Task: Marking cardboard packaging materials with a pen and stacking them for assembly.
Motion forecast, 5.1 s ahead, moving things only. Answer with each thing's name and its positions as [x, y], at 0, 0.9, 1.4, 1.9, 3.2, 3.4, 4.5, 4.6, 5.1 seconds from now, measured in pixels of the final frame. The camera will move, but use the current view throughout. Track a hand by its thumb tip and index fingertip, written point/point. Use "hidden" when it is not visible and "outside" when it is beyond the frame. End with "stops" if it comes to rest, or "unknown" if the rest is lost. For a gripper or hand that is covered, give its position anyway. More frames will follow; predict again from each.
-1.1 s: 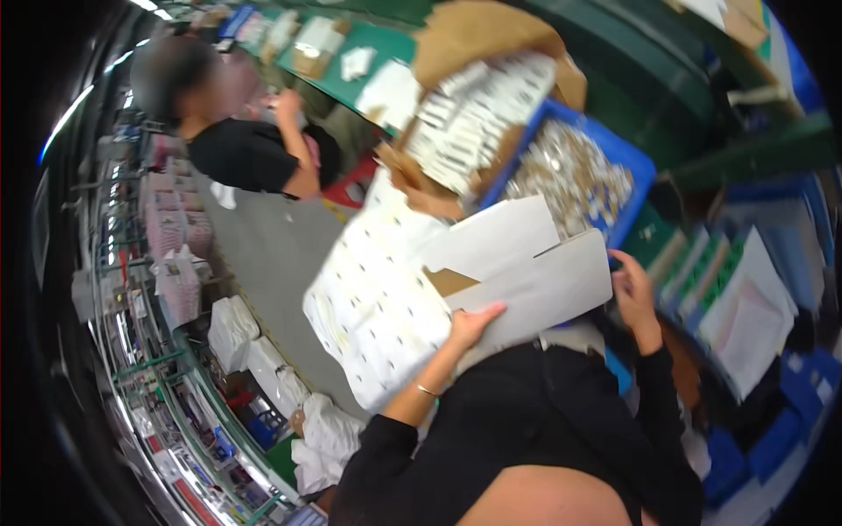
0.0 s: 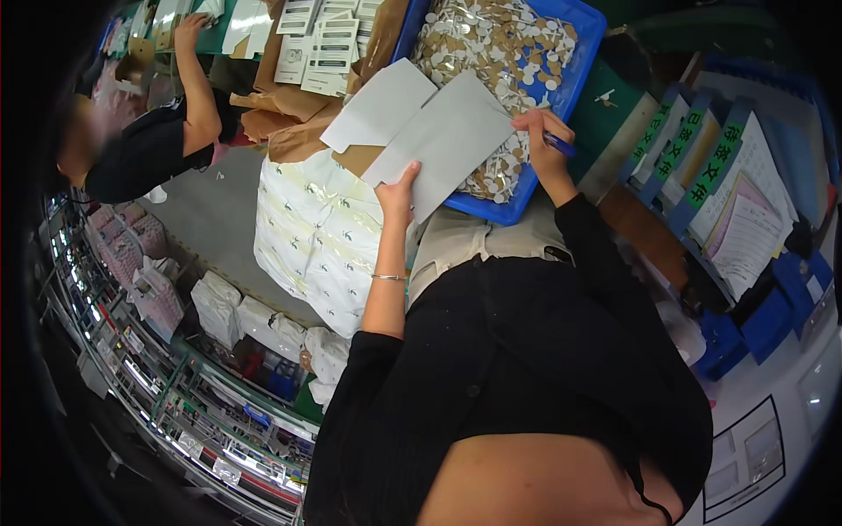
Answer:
white die-cut cardboard blanks: [421, 134] [432, 139] [436, 148] [434, 146] [446, 166] [453, 176] [273, 8] [276, 7] hidden
blue pen: [555, 142] [583, 144] [547, 171] [547, 169] [662, 138] [655, 154] [625, 213] [616, 218] [545, 175]
left hand: [416, 165]/[406, 167] [428, 170]/[418, 173] [432, 173]/[420, 172] [431, 174]/[418, 172] [421, 215]/[410, 194] [416, 229]/[408, 199] [267, 26]/[255, 43] [284, 20]/[266, 45] [223, 135]/[207, 142]
right hand: [531, 114]/[521, 125] [560, 116]/[548, 130] [526, 146]/[520, 157] [528, 142]/[520, 154] [623, 137]/[599, 138] [540, 153]/[525, 146] [609, 201]/[592, 209] [603, 204]/[585, 211] [526, 180]/[535, 186]

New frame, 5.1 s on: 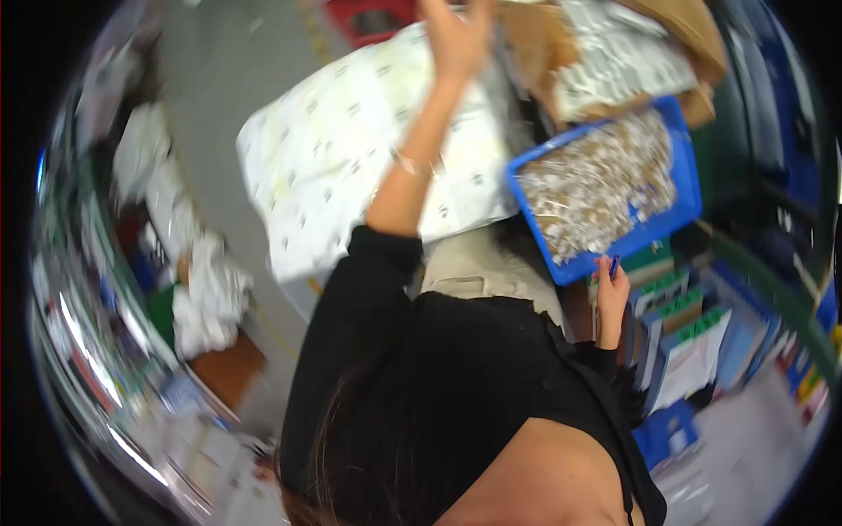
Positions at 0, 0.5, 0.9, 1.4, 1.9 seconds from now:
blue pen: [614, 267] [568, 205] [585, 214] [519, 179] hidden
left hand: outside [473, 332]/[463, 321] [494, 344]/[482, 331] [460, 368]/[449, 363] [462, 344]/[440, 338]
right hand: [603, 262]/[596, 267] [558, 216]/[574, 213] [573, 227]/[588, 225] [525, 197]/[545, 185] [534, 172]/[547, 163]

